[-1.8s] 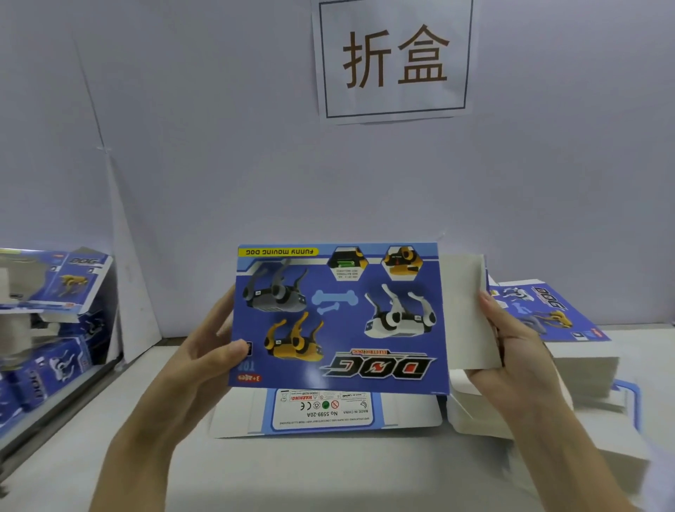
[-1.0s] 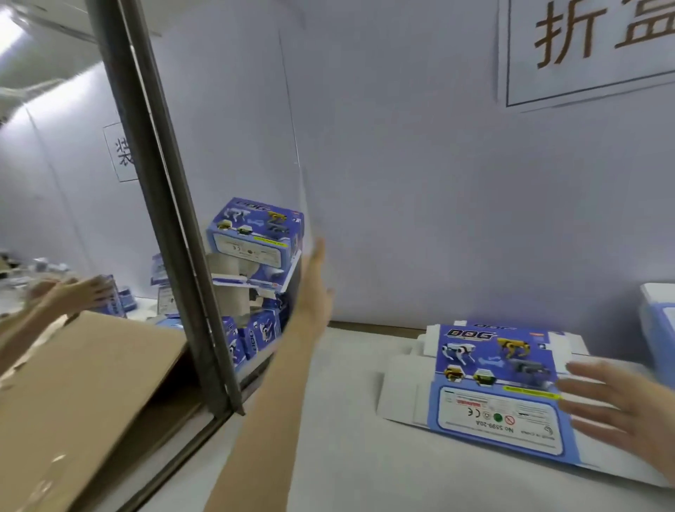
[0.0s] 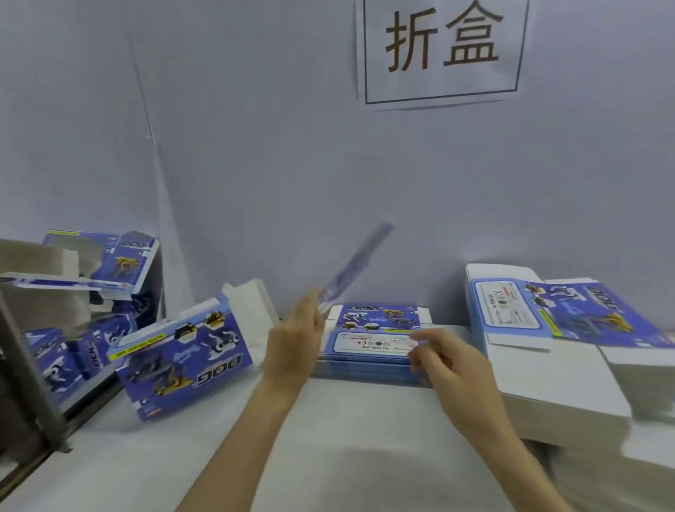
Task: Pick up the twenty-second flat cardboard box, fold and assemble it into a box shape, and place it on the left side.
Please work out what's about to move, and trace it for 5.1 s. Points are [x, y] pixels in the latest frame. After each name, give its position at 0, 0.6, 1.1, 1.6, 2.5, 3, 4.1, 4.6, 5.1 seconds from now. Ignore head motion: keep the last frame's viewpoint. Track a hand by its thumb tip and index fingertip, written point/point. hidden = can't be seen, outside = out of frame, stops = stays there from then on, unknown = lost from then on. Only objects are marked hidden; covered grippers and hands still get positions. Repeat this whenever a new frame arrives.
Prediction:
blue robot dog toy box: [348, 274] [386, 342] [386, 332] [397, 346] [389, 327] [365, 355] [379, 370] [359, 378] [375, 387]
left hand: [317, 314]/[317, 296] [316, 303]/[329, 297] [305, 285]/[318, 281] [365, 321]/[379, 298] [364, 305]/[361, 282] [338, 288]/[338, 282] [362, 370]/[355, 363] [297, 330]/[352, 328] [345, 375]/[339, 367]
right hand: [423, 348]/[406, 339] [447, 313]/[439, 312] [483, 296]/[449, 299] [447, 300]/[476, 246] [452, 317]/[449, 260] [412, 338]/[404, 273] [384, 290]/[388, 285] [360, 315]/[372, 302] [359, 299]/[363, 295]

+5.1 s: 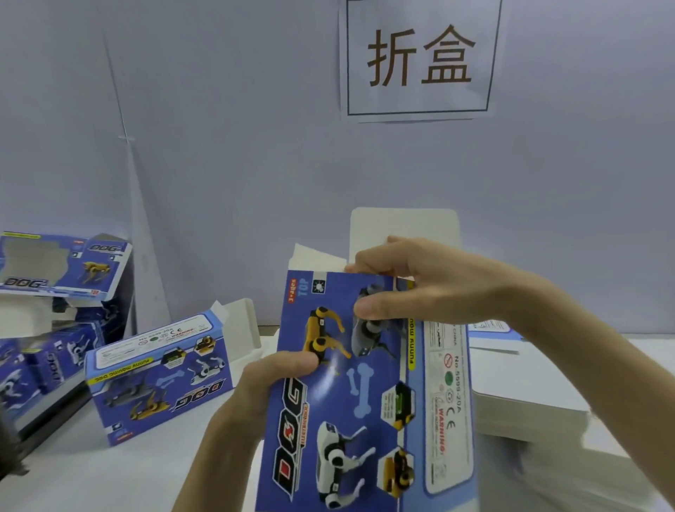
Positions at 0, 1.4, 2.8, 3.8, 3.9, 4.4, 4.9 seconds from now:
blue robot dog toy box: [364, 391] [376, 302] [372, 356] [329, 297] [316, 299] [371, 353] [403, 345]
left hand: [330, 380]/[324, 372] [345, 318]/[307, 291] [344, 343]/[334, 335] [344, 338]/[300, 296] [321, 311]/[294, 291] [350, 345]/[333, 306] [335, 296]/[374, 286]
right hand: [347, 305]/[350, 301] [417, 313]/[407, 289] [425, 343]/[418, 336] [404, 235]/[391, 200] [429, 262]/[444, 209] [411, 345]/[390, 333] [469, 293]/[420, 292]

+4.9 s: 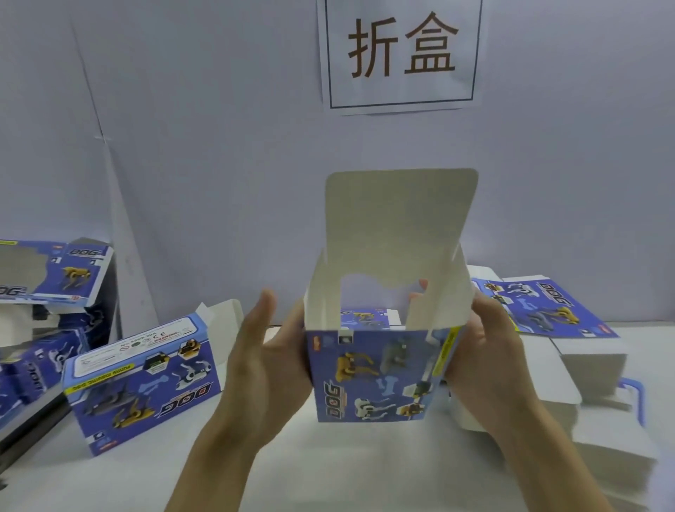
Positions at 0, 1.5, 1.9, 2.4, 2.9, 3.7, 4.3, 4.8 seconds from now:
blue robot dog toy box: [382, 343] [336, 333] [345, 331] [351, 336] [345, 336] [403, 407] stops
left hand: [307, 295]/[353, 282] [386, 407]/[345, 267] [392, 407]/[357, 272] [400, 409]/[369, 270] [393, 396]/[362, 268] [376, 351]/[353, 256] [338, 346]/[334, 289] [349, 348]/[339, 293]
right hand: [449, 286]/[402, 287] [484, 280]/[484, 254] [499, 273]/[475, 259] [469, 318]/[443, 288] [412, 309]/[400, 256] [455, 332]/[458, 309] [449, 300]/[441, 289] [441, 302]/[427, 294]

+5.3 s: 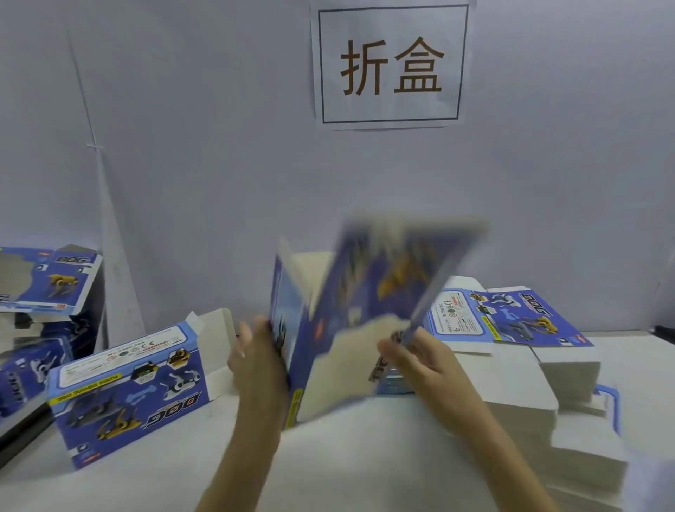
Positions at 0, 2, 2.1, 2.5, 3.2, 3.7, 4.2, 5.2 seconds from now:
blue robot dog toy box: [130, 393] [130, 393] [130, 393] [130, 393] [130, 393] [130, 393] [130, 393] [123, 319]
blue robot dog toy box: [353, 327] hidden [363, 311] [304, 284] [307, 285] [316, 267] [239, 287] hidden

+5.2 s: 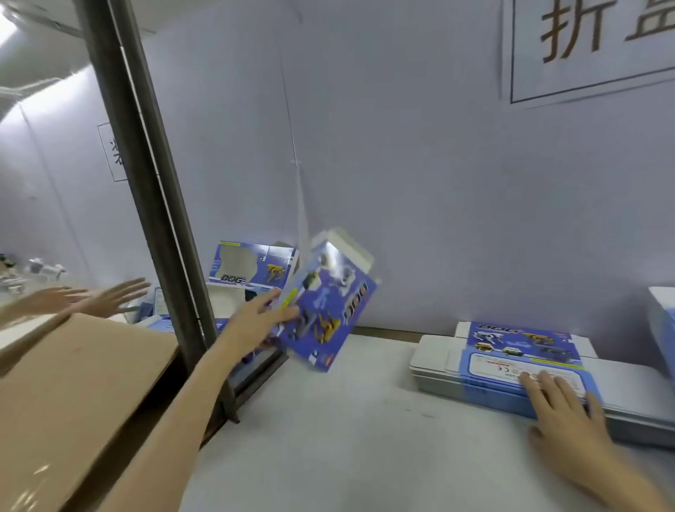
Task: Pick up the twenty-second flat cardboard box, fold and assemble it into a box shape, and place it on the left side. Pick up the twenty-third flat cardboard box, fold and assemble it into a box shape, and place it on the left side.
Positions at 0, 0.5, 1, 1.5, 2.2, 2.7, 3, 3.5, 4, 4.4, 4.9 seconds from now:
blue robot dog toy box: [325, 304] [78, 296] hidden hidden hidden hidden hidden hidden hidden hidden hidden
blue robot dog toy box: [524, 357] [524, 357] [499, 358] [516, 340] [536, 344] [552, 342] [571, 372] [539, 354] [539, 364] [506, 339] [554, 374]
left hand: [297, 303]/[286, 289] [415, 352]/[413, 338] [474, 344]/[481, 330] [479, 315]/[487, 300] [510, 324]/[496, 294] [591, 328]/[555, 292] [597, 370]/[536, 321] [523, 351]/[494, 317] [523, 345]/[491, 315] [638, 346]/[547, 289] [611, 353]/[547, 294]
right hand: [530, 414]/[525, 363] [549, 404]/[515, 363] [566, 377]/[547, 340] outside/[659, 337] outside [652, 392]/[572, 337] outside outside/[655, 349] outside/[657, 341] [631, 362]/[574, 330] [663, 356]/[637, 331]

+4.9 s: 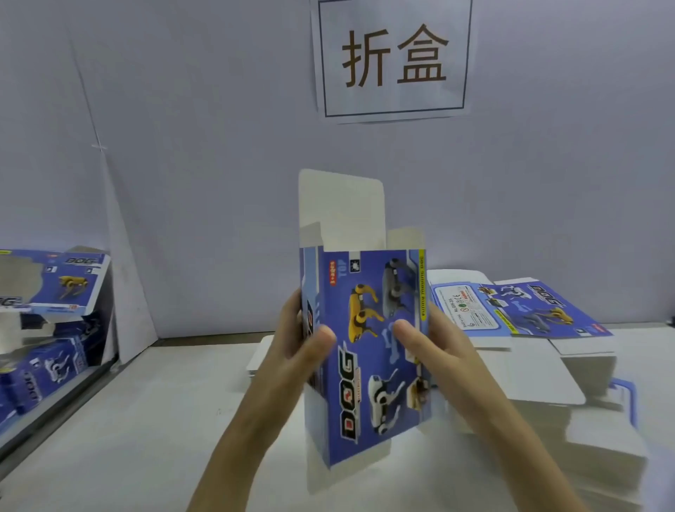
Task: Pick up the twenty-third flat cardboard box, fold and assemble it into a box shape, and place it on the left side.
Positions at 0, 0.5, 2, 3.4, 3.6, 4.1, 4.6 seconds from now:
blue robot dog toy box: [367, 348] [391, 346] [371, 369] [336, 354] [334, 358] [336, 353] [330, 355]
left hand: [347, 327]/[327, 284] [371, 375]/[367, 299] [302, 305]/[299, 282] [406, 406]/[378, 283] [410, 407]/[376, 281] [407, 407]/[381, 313] [411, 395]/[370, 279]
right hand: [395, 322]/[386, 305] [485, 278]/[408, 267] [407, 331]/[408, 321] [452, 296]/[446, 295] [437, 298]/[434, 289] [423, 302]/[398, 285] [397, 307]/[375, 275]

